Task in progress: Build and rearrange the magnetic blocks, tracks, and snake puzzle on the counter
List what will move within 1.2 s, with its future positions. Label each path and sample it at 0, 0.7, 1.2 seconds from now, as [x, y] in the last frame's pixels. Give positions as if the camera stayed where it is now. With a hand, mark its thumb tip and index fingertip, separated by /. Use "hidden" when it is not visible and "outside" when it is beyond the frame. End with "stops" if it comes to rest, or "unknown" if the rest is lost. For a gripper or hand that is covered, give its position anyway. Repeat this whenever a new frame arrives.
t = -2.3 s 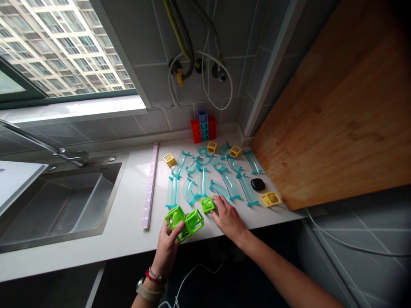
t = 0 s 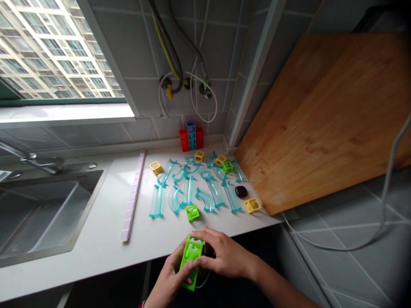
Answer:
green magnetic cube: [194, 250] [257, 204] [251, 214]
green magnetic cube: [189, 274] [175, 263] [172, 222]
left hand: [194, 263]/[193, 238] [174, 250]/[182, 249] [177, 221]/[171, 210]
right hand: [197, 269]/[190, 234] [256, 209]/[265, 194] [255, 220]/[259, 207]

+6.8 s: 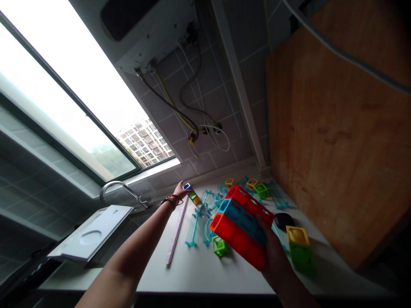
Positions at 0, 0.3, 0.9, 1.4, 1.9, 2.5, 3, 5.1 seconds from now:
red magnetic cube: [234, 194] [232, 198] [214, 216] [210, 220] [208, 222] [201, 218] [214, 184] [226, 180]
teal magnetic cube: [228, 209] [224, 213] [214, 240] [208, 242] [208, 243] [202, 239] [210, 197] [184, 175]
orange magnetic cube: [220, 226] [217, 229] [209, 260] [204, 263] [203, 265] [203, 261] [204, 208] [176, 182]
red magnetic cube: [249, 204] [245, 208] [231, 222] [226, 224] [227, 225] [236, 221] [224, 237] [223, 233]
teal magnetic cube: [243, 220] [239, 224] [229, 244] [226, 246] [228, 248] [236, 245] [226, 268] [224, 260]
orange magnetic cube: [238, 240] [234, 242] [225, 264] [225, 268] [228, 273] [236, 275] [228, 305] [225, 291]
red magnetic cube: [265, 216] [262, 218] [250, 228] [243, 227] [244, 228] [253, 224] [242, 236] [240, 232]
teal magnetic cube: [258, 234] [254, 236] [247, 249] [240, 249] [243, 251] [253, 248] [244, 263] [242, 258]
orange magnetic cube: [256, 256] [252, 257] [243, 271] [243, 273] [246, 274] [254, 275] [247, 296] [245, 286]
left hand: [190, 183]/[187, 181] [198, 195]/[201, 189] [215, 219]/[220, 220] [209, 218]/[215, 218] [202, 216]/[215, 222] [193, 213]/[211, 221] [215, 182]/[213, 184] [189, 171]/[187, 171]
right hand: [256, 216]/[246, 210] [253, 219]/[248, 210] [240, 231]/[244, 220] [235, 233]/[234, 224] [239, 230]/[234, 223] [254, 226]/[241, 232] [244, 241]/[232, 238] [240, 236]/[230, 238]

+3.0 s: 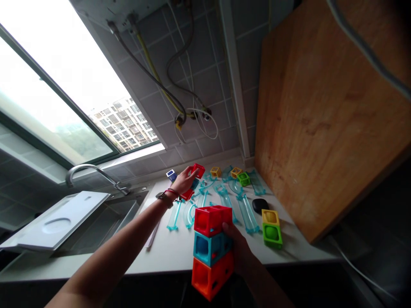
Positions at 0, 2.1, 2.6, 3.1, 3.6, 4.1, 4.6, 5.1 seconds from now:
red magnetic cube: [198, 171] [211, 168] stops
teal magnetic cube: [194, 182] [167, 161] [165, 161] [162, 166] [158, 169] [167, 169] [170, 169] [170, 169]
orange magnetic cube: [187, 193] [159, 167] [158, 169] [153, 173] [149, 178] [157, 178] [161, 168] [242, 163]
orange magnetic cube: [204, 279] [202, 268] [200, 270] [199, 269] [198, 275] [198, 269] [197, 270] [209, 270]
left hand: [200, 169]/[198, 171] [174, 157]/[171, 157] [167, 158]/[165, 157] [168, 162]/[164, 160] [160, 166]/[158, 163] [172, 169]/[170, 162] [169, 150]/[171, 158] [249, 165]/[248, 159]
right hand: [223, 223]/[213, 221] [221, 218]/[210, 221] [218, 220]/[208, 224] [219, 219]/[208, 224] [216, 224]/[207, 230] [217, 221]/[208, 227] [217, 222]/[207, 228] [229, 220]/[214, 217]

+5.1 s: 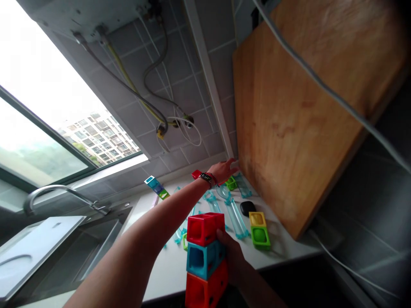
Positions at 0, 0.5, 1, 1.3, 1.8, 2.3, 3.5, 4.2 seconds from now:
orange magnetic cube: [226, 169] [228, 179] stops
red magnetic cube: [198, 229] [203, 220] [206, 212] [203, 217] [198, 215] [220, 167] [225, 172] [225, 172]
teal magnetic cube: [197, 259] [203, 248] [203, 235] [202, 241] [193, 235] hidden [197, 174] [180, 194]
orange magnetic cube: [198, 291] [203, 279] [198, 254] [198, 260] [186, 253] [206, 188] [187, 183] [187, 192]
red magnetic cube: [216, 224] [220, 219] [223, 219] [220, 222] [216, 221] [217, 219] [217, 219] [214, 222]
teal magnetic cube: [216, 252] [221, 243] [215, 240] [214, 243] [212, 243] [214, 240] [215, 240] [212, 243]
orange magnetic cube: [217, 280] [222, 270] [213, 259] [212, 263] [213, 265] [213, 264] [215, 265] [210, 267]
left hand: [234, 170]/[232, 164] [226, 153]/[223, 146] [202, 211]/[207, 204] [199, 217]/[203, 219] [195, 212]/[195, 220] [224, 168]/[219, 163] [209, 160]/[203, 168] [178, 187]/[184, 186]
right hand: [216, 230]/[202, 228] [221, 223]/[204, 228] [215, 222]/[218, 212] [212, 226]/[213, 220] [212, 224]/[211, 223] [217, 218]/[213, 227] [218, 218]/[213, 228] [216, 221]/[210, 230]

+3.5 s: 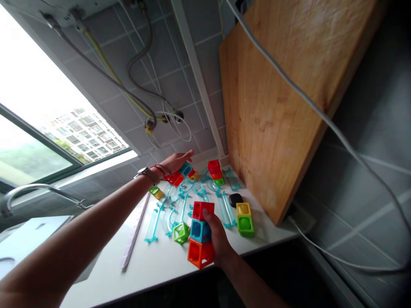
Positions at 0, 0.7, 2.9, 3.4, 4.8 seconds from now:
teal magnetic cube: [186, 169] [169, 190] [244, 206] stops
orange magnetic cube: [175, 179] [177, 187] hidden [176, 231] [176, 231]
red magnetic cube: [204, 211] [202, 214] hidden [203, 223] [202, 230]
teal magnetic cube: [201, 231] [198, 234] hidden [192, 241] outside
orange magnetic cube: [200, 253] [196, 256] hidden [191, 262] outside
left hand: [196, 155]/[192, 164] [167, 183]/[174, 182] [193, 253]/[199, 218] [191, 252]/[187, 223] outside/[152, 304]

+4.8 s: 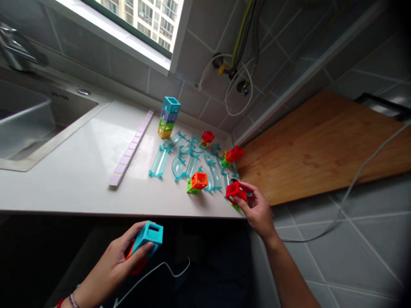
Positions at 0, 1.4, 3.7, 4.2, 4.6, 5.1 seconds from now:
red magnetic cube: [236, 192] [204, 174] stops
teal magnetic cube: [150, 237] [157, 275] [237, 156] stops
orange magnetic cube: [136, 257] [140, 283] hidden hidden hidden [218, 126]
left hand: [150, 245]/[152, 227] outside/[165, 238] unknown
right hand: [237, 197]/[241, 184] [149, 296]/[153, 259] [239, 160]/[243, 154] [240, 158]/[240, 155] [252, 176]/[254, 166] [220, 202]/[216, 200]

